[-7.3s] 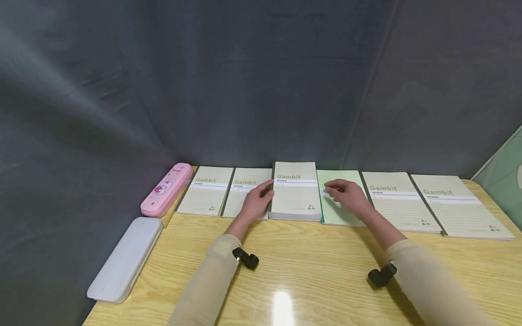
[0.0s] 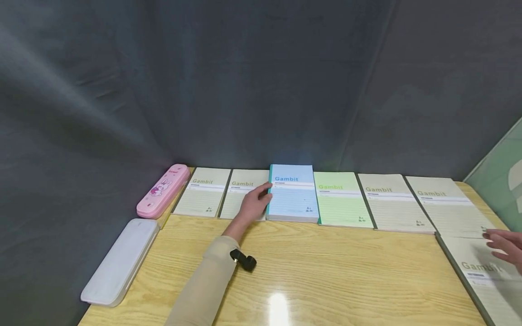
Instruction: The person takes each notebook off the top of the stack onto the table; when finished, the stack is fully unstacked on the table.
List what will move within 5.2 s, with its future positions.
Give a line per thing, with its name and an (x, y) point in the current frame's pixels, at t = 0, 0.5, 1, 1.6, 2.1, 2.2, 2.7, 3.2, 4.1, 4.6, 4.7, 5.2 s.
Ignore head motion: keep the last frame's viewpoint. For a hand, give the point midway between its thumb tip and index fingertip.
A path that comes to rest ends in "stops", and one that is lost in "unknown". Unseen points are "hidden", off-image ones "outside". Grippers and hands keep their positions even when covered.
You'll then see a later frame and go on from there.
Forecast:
blue Gambit notebook: (293, 191) (293, 191) (293, 191) (293, 191) (292, 191) (292, 191) (293, 191) (294, 190) (307, 193) (330, 202) (335, 205) (355, 222)
right hand: (494, 233) (419, 208) (362, 196) (330, 190) (319, 188) (319, 188) (319, 190) (317, 188) (331, 190) (353, 199) (358, 202) (378, 220)

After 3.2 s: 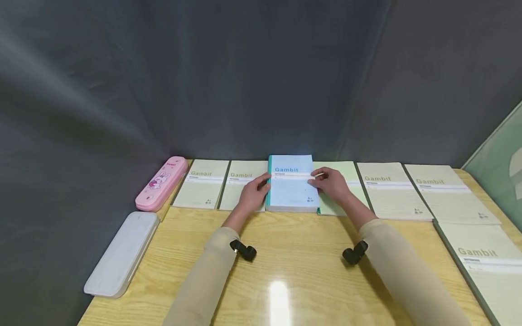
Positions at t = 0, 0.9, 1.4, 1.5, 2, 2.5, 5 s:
blue Gambit notebook: (293, 181) (307, 185) (329, 193) (334, 196) (354, 212) (372, 228) (423, 265)
right hand: (316, 179) (330, 181) (353, 190) (357, 193) (377, 210) (398, 225) unknown

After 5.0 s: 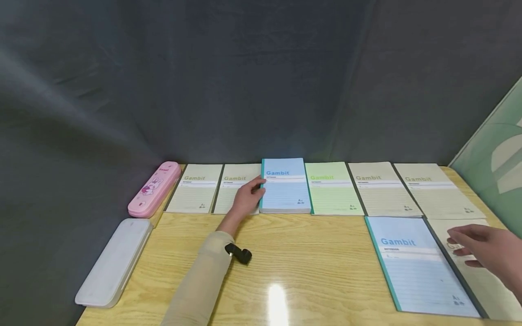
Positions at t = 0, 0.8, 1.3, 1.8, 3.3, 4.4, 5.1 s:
blue Gambit notebook: (285, 184) (285, 184) (285, 184) (285, 184) (302, 193) (334, 233) (350, 248)

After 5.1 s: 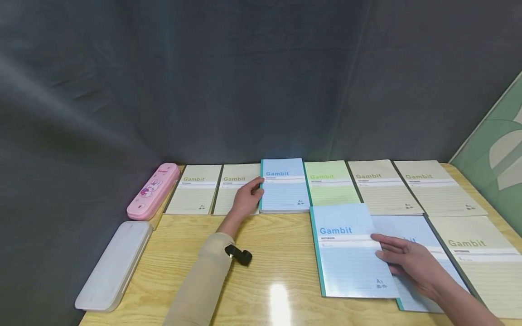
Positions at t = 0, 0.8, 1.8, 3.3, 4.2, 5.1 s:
blue Gambit notebook: (351, 247) (355, 257) stops
blue Gambit notebook: (284, 184) (284, 184) (284, 184) (284, 185) (290, 188) (300, 223)
right hand: (378, 244) (383, 252) (368, 232) (305, 182) (311, 184) (323, 216)

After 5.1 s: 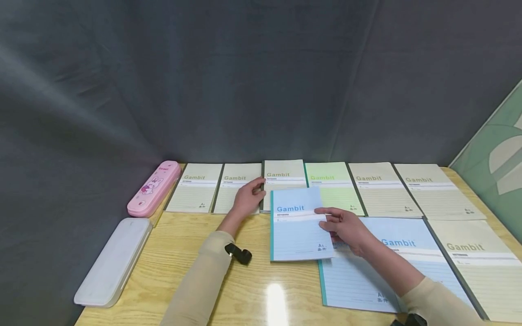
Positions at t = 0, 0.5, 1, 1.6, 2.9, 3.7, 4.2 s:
blue Gambit notebook: (300, 223) (296, 242) (290, 255) stops
beige Gambit notebook: (285, 182) (285, 182) (285, 182) (285, 182) (285, 182) (285, 182) (306, 183)
right hand: (323, 217) (319, 237) (314, 251) (310, 256) (307, 182) stops

